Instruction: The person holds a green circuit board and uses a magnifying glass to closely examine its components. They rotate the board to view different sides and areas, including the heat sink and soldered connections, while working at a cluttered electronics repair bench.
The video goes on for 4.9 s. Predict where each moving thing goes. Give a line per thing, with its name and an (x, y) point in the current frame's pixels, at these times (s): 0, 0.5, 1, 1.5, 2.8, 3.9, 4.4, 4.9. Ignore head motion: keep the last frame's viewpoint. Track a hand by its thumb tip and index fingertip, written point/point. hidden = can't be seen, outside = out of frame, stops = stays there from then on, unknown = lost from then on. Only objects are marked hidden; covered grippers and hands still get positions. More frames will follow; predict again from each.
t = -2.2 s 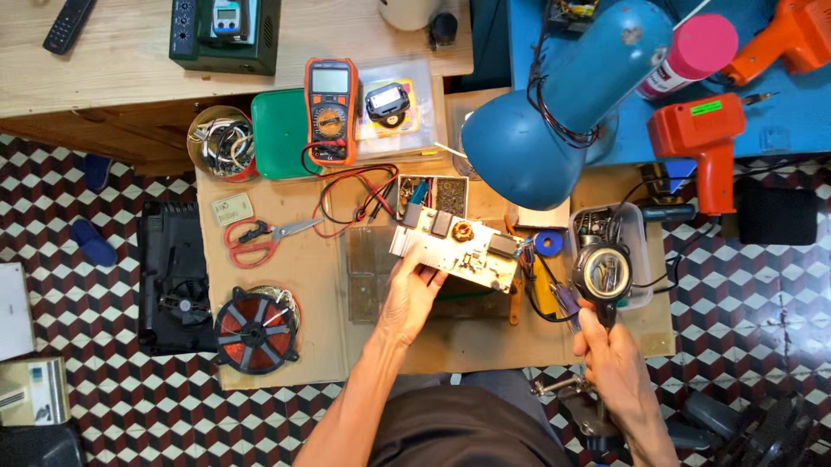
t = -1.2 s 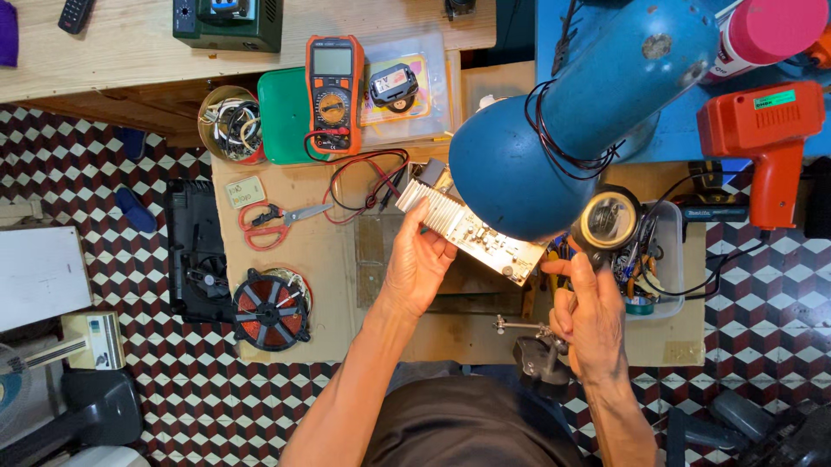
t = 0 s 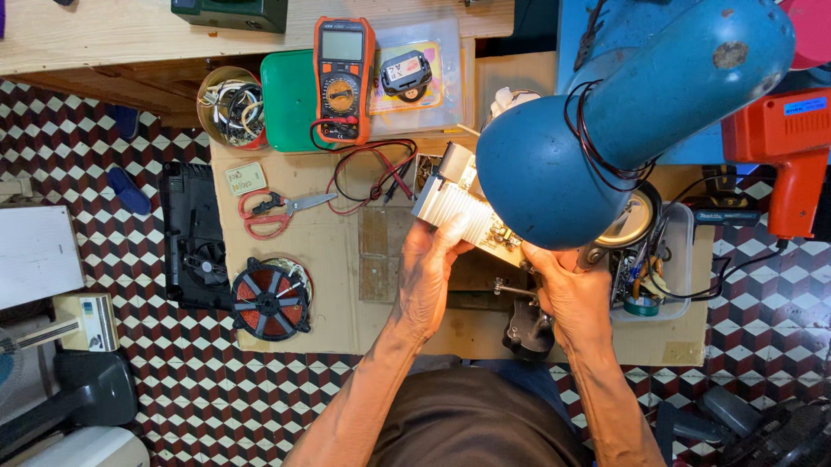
magnifying glass with clip stand: (631, 221) (625, 224) (622, 228) (621, 228) (605, 301) (520, 259) (524, 263) (530, 261)
left hand: (456, 221)/(464, 195) (457, 221)/(464, 191) (454, 222)/(464, 195) (452, 223)/(460, 200) (436, 222)/(445, 208) (438, 247)/(441, 222) (438, 249)/(441, 222) (445, 252)/(446, 226)
right hand: (531, 245)/(533, 254) (531, 247)/(534, 255) (529, 247)/(532, 254) (528, 246)/(532, 255) (570, 341)/(576, 350) (520, 317)/(533, 277) (522, 319)/(534, 278) (529, 318)/(537, 281)

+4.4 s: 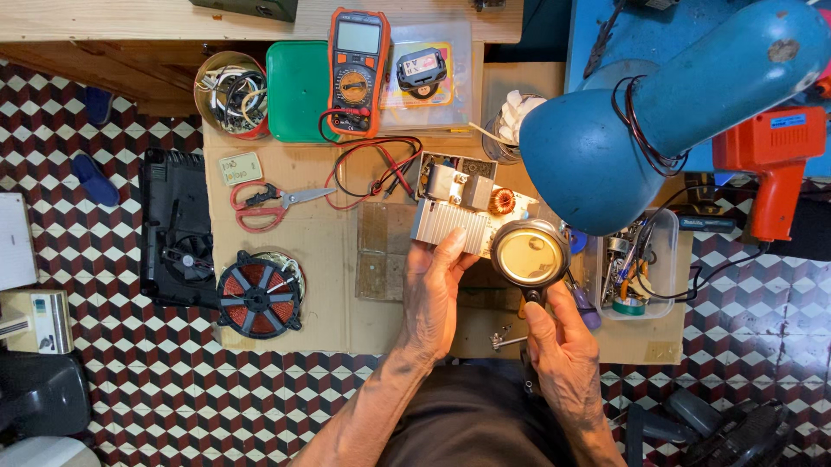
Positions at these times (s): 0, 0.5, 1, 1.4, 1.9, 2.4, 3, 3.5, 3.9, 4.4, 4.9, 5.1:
magnifying glass with clip stand: (530, 256) (535, 254) (534, 257) (537, 257) (539, 260) (539, 261) stops
left hand: (455, 238)/(455, 212) (463, 240)/(461, 216) (469, 243)/(473, 220) (470, 242)/(473, 221) (470, 244)/(473, 222) (471, 244)/(473, 223) (471, 243)/(475, 221) (474, 245)/(477, 222) stops
right hand: (529, 309)/(538, 270) (534, 308)/(540, 274) (534, 308)/(538, 273) (537, 309)/(542, 273) (538, 311)/(543, 274) (537, 312)/(543, 276) (540, 312)/(544, 275) (541, 313)/(541, 281) (542, 312)/(534, 297) (541, 313)/(534, 292) (540, 310)/(533, 292) (540, 312)/(538, 281)

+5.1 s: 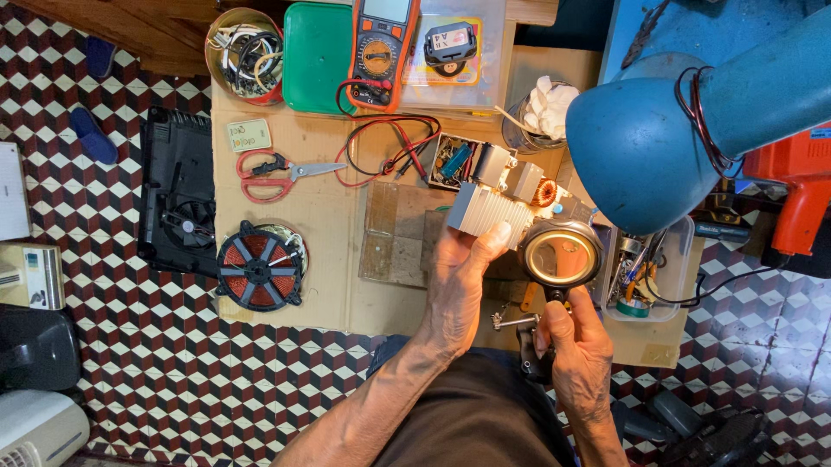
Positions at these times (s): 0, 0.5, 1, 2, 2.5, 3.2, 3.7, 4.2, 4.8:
circuit board with heat sink: (522, 206) (521, 205) (520, 205) (520, 207) (520, 208) (483, 220) stops
magnifying glass with clip stand: (561, 256) (562, 254) (561, 254) (559, 255) (558, 256) (626, 262) (604, 256) (606, 253) (620, 254)
left hand: (499, 233)/(501, 207) (498, 231)/(500, 205) (496, 230)/(498, 206) (498, 234)/(498, 204) (499, 235)/(499, 207) (436, 221)/(449, 206) (432, 216)/(449, 204) (431, 218)/(449, 206) (430, 221)/(449, 211)
right hand: (552, 304)/(551, 273) (552, 303)/(551, 271) (551, 304)/(549, 275) (551, 303)/(548, 274) (550, 304)/(547, 272) (604, 303)/(587, 294) (589, 301)/(567, 296) (589, 297)/(567, 282) (589, 290)/(563, 282)

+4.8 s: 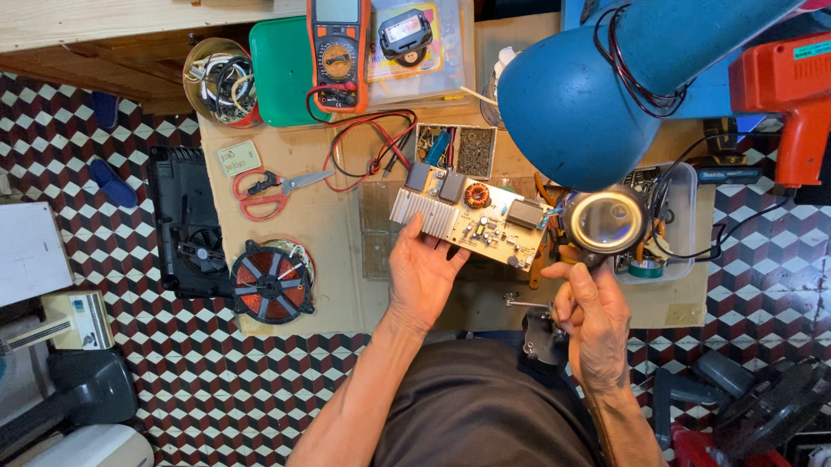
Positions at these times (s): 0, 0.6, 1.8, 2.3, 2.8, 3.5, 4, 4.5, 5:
circuit board with heat sink: (470, 214) (484, 220) (491, 220) stops
magnifying glass with clip stand: (606, 222) (623, 232) (627, 243) (621, 246) (622, 252) (620, 254) (625, 254) (615, 258) (617, 259)
left hand: (414, 217)/(433, 205) (430, 219)/(451, 203) (487, 248)/(484, 215) (485, 246)/(492, 224) (487, 244)/(494, 225) (487, 244)/(493, 227) (489, 245)/(495, 225) (485, 247)/(491, 227) (489, 248)/(494, 233)
right hand: (579, 264)/(555, 258) (540, 252)/(556, 276) (541, 259)/(538, 257) (533, 261)/(532, 268) (536, 264)/(549, 284) (535, 266)/(537, 279) (538, 265)/(550, 283) stops

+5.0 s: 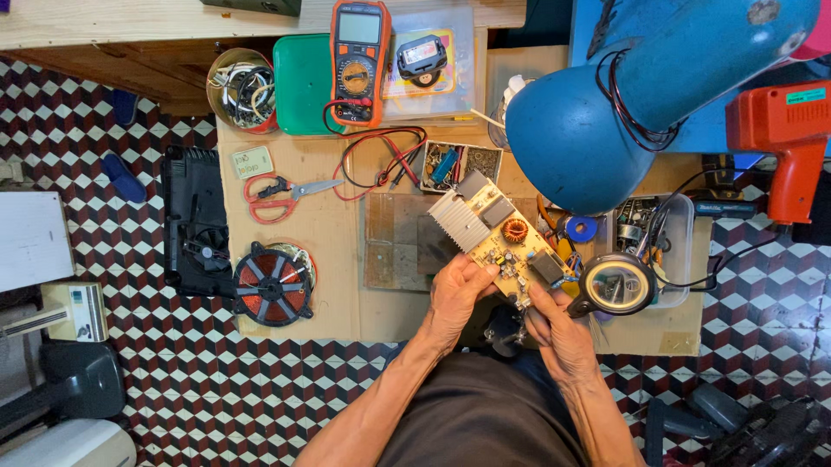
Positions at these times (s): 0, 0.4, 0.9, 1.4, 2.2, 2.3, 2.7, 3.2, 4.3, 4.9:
magnifying glass with clip stand: (617, 285) (615, 284) (614, 284) (616, 285) (614, 287) (613, 288) (620, 288) (625, 288) (616, 296) (626, 308)
left hand: (493, 267)/(498, 253) (491, 267)/(496, 253) (490, 269)/(494, 255) (490, 269)/(494, 255) (503, 280)/(493, 254) (503, 281)/(492, 254) (497, 275)/(498, 258) (491, 270)/(499, 259) (489, 274)/(499, 263) (491, 278)/(502, 263)
right hand: (536, 291)/(547, 311) (534, 290)/(551, 314) (535, 292)/(549, 312) (536, 290)/(523, 292) (535, 290)/(542, 311) (534, 292)/(541, 312) (541, 291)/(533, 295) (543, 290)/(528, 287) (539, 298)/(542, 320) (544, 302)/(540, 321)

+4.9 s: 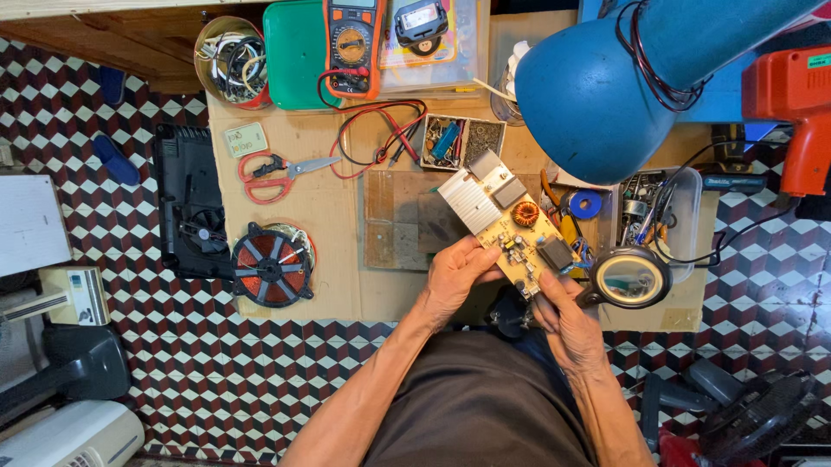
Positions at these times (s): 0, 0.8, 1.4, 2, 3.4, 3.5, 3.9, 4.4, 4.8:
circuit board with heat sink: (509, 223) (514, 215) (518, 214) (514, 220) (518, 204) (519, 203) (526, 202) (525, 202) (519, 206)
magnifying glass with clip stand: (631, 279) (637, 274) (639, 278) (646, 269) (639, 265) (637, 268) (629, 271) (631, 272) (652, 275)
left hand: (493, 250)/(504, 236) (501, 246)/(504, 245) (498, 238)/(508, 228) (485, 225)/(507, 227) (482, 218)/(504, 216) (483, 220)/(505, 216) (489, 224)/(509, 219) (489, 223)/(509, 218) (476, 220)/(500, 212)
right hand: (547, 274)/(542, 294) (550, 268)/(532, 266) (550, 272)/(539, 284) (552, 266)/(542, 282) (547, 262)/(547, 284) (545, 261)/(548, 288) (543, 267)/(550, 283) (544, 265)/(549, 287) (554, 269)/(546, 267)

